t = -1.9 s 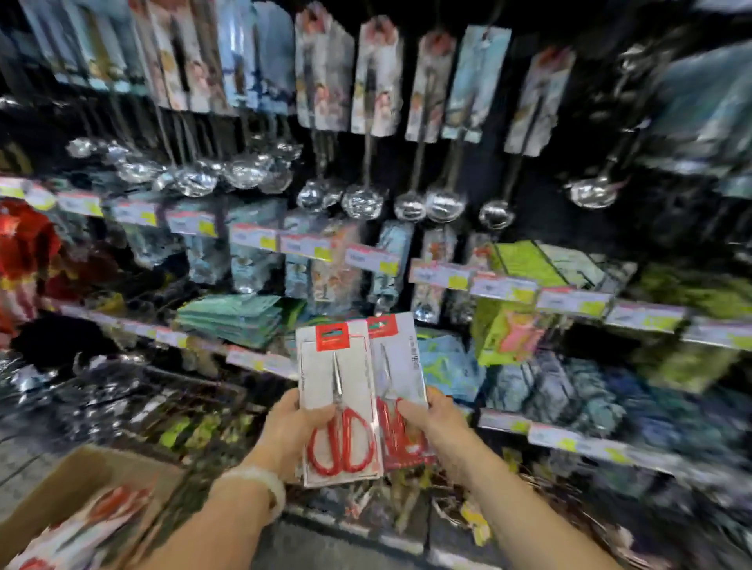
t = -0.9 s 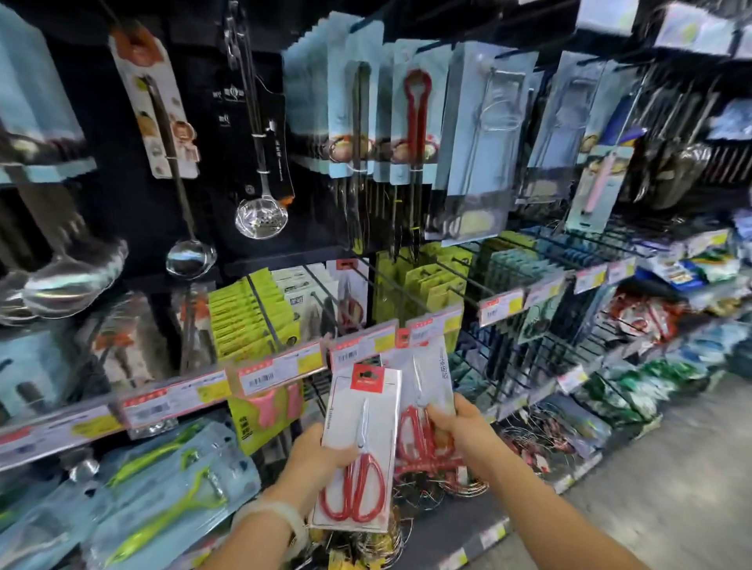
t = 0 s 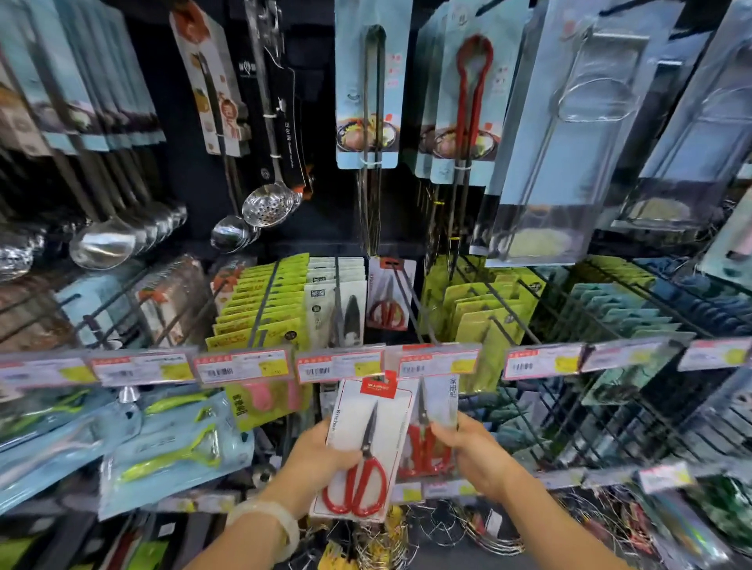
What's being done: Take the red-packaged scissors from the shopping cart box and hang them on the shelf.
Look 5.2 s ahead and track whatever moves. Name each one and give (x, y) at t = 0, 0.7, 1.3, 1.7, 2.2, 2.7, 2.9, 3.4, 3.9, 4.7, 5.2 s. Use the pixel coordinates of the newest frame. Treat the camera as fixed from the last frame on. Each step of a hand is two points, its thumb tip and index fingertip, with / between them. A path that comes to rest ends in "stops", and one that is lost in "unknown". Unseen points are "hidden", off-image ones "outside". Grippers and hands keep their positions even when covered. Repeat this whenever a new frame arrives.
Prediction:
red scissors on white card: (365, 447) (383, 451) (398, 454) (429, 410) (426, 408) (406, 317) stops
red kitchen scissors pack with red bottom stripe: (428, 417) (438, 412) (393, 301) (393, 301) (393, 301) (393, 301) (393, 301) hidden hidden hidden hidden
left hand: (361, 461)/(360, 433) (378, 460)/(378, 444) (390, 458)/(388, 446) (406, 403)/(412, 402) (403, 398)/(408, 397) (355, 432)/(333, 425) (232, 486)/(216, 452) outside unknown
right hand: (426, 428)/(418, 418) (427, 426)/(424, 416) (409, 441)/(403, 430) (439, 396)/(432, 381) (433, 389)/(426, 381) (391, 421)/(399, 419) (264, 494)/(272, 470) outside outside outside outside

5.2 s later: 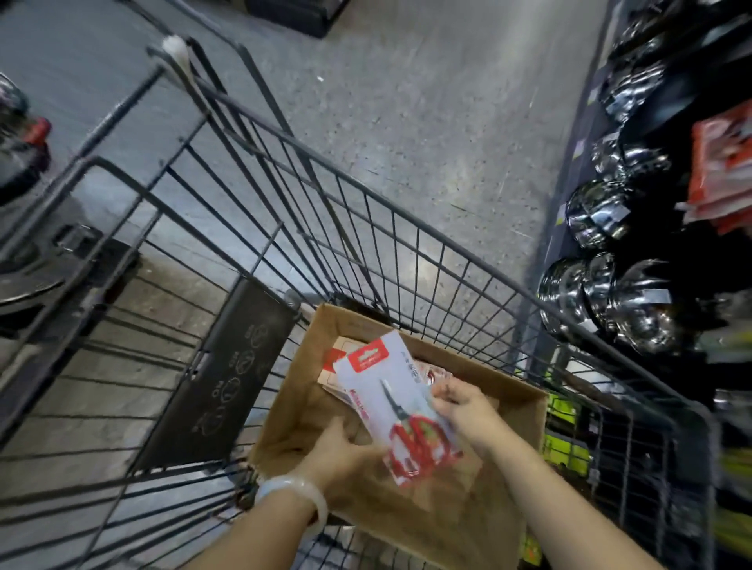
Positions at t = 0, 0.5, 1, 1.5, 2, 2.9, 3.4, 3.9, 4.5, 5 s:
red kitchen scissors pack with red bottom stripe: (397, 408) (311, 427) (316, 431) outside hidden hidden hidden hidden hidden hidden
red scissors on white card: (338, 365) (376, 380) (392, 390) outside hidden hidden hidden hidden hidden hidden
left hand: (394, 441)/(360, 423) (323, 426)/(305, 426) (326, 433)/(313, 426) outside/(353, 538) unknown
right hand: (428, 399)/(427, 401) (384, 387)/(393, 346) (399, 416)/(416, 384) outside unknown

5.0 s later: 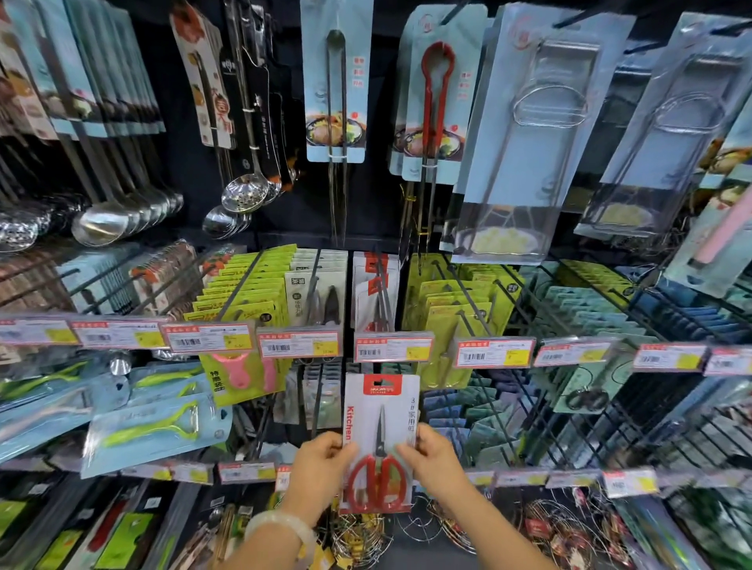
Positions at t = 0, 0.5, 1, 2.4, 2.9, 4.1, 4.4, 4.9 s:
red kitchen scissors pack with red bottom stripe: (380, 443) (382, 399) (375, 317) stops
left hand: (356, 441)/(354, 457) (360, 399)/(354, 421) (279, 471)/(259, 421) unknown
right hand: (394, 445)/(391, 435) (401, 401)/(397, 402) (319, 459)/(330, 427) outside outside outside outside outside

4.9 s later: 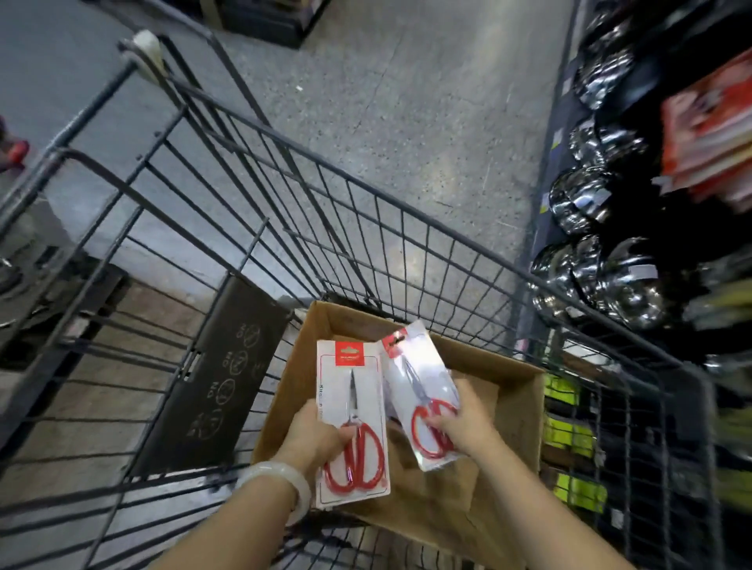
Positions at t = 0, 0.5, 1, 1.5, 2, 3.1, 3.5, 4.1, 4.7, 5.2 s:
red scissors on white card: (351, 422) outside hidden hidden hidden hidden hidden hidden hidden hidden
red scissors on white card: (422, 394) outside hidden hidden hidden hidden hidden hidden hidden hidden
left hand: (359, 425)/(347, 408) outside unknown
right hand: (422, 413)/(441, 383) outside unknown

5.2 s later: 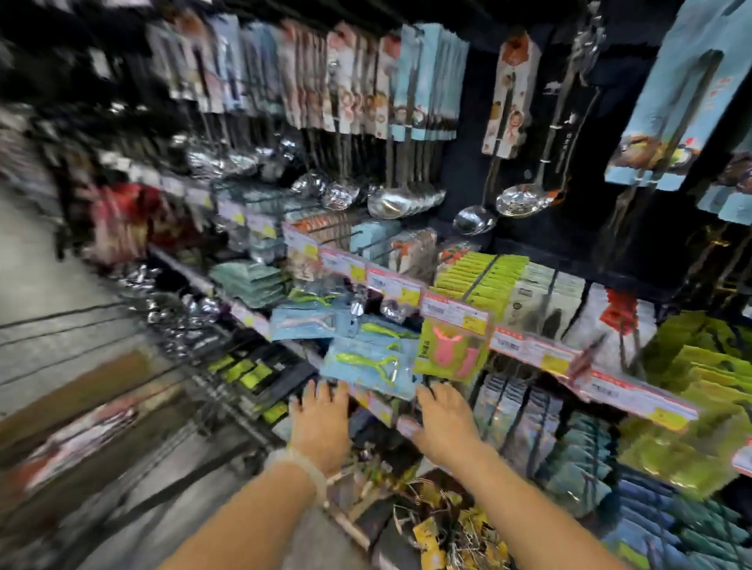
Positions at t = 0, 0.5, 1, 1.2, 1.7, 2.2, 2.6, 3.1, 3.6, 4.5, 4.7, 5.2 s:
red kitchen scissors pack with red bottom stripe: (80, 441) (80, 441) (80, 441) (80, 441) (80, 441) (86, 430) (55, 436) (48, 469) (41, 459) (126, 349) (196, 349) (407, 420)
red scissors on white card: hidden hidden hidden hidden hidden hidden (75, 399) (71, 427) (75, 406) (158, 337) (235, 347) (473, 457)
left hand: (346, 419)/(341, 369) (51, 462)/(31, 410) outside outside (23, 435)/(8, 431) (61, 446)/(52, 460) (57, 418)/(57, 425) (27, 461)/(32, 464) (24, 448)/(27, 450) (122, 351)/(140, 346) (197, 352)/(213, 343) (403, 426)/(420, 422)
right hand: (415, 423)/(417, 380) (166, 412)/(166, 370) (40, 377)/(36, 346) (31, 370)/(28, 345) (75, 401)/(75, 392) (103, 419)/(95, 404) (53, 429)/(71, 413) (101, 427)/(88, 408) (87, 422)/(101, 394) (111, 348)/(198, 328) (190, 358)/(277, 335) (424, 464)/(527, 464)

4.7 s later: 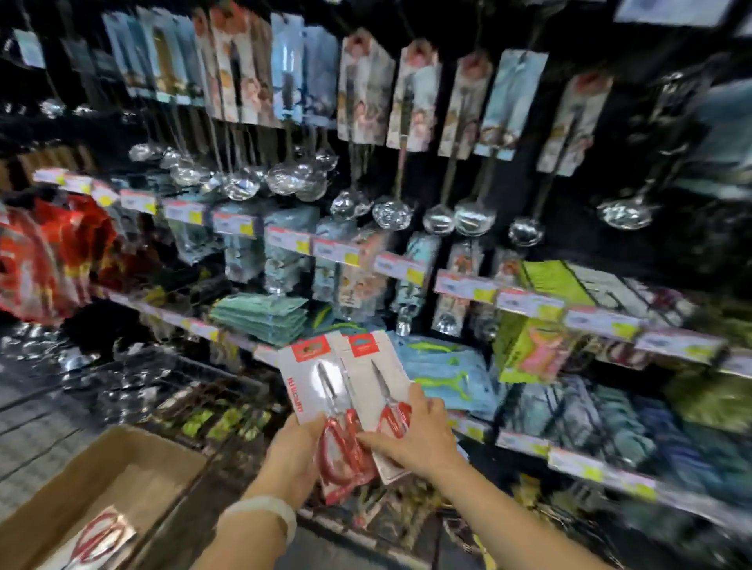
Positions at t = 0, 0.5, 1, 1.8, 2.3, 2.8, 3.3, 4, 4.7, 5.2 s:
red kitchen scissors pack with red bottom stripe: (328, 414) (613, 432) (683, 451) (644, 420) (646, 423) (708, 434) (718, 424) (693, 398) stops
red scissors on white card: (381, 400) (685, 451) outside (729, 414) (705, 389) (691, 318) stops
left hand: (329, 417)/(334, 402) (607, 438)/(612, 430) (663, 447)/(666, 439) (629, 417)/(630, 410) (634, 423)/(631, 414) (714, 452)/(697, 430) (724, 436)/(694, 413) (681, 396)/(666, 392) (706, 436)/(652, 393) (522, 432)/(500, 385)
right hand: (354, 427)/(412, 376) (656, 469)/(705, 442) (744, 481)/outside (687, 423)/outside (683, 397)/(730, 403) (720, 443)/(722, 455) (732, 425)/(730, 441) (711, 403)/(702, 410) (712, 434)/(726, 442) (551, 425)/(543, 389)

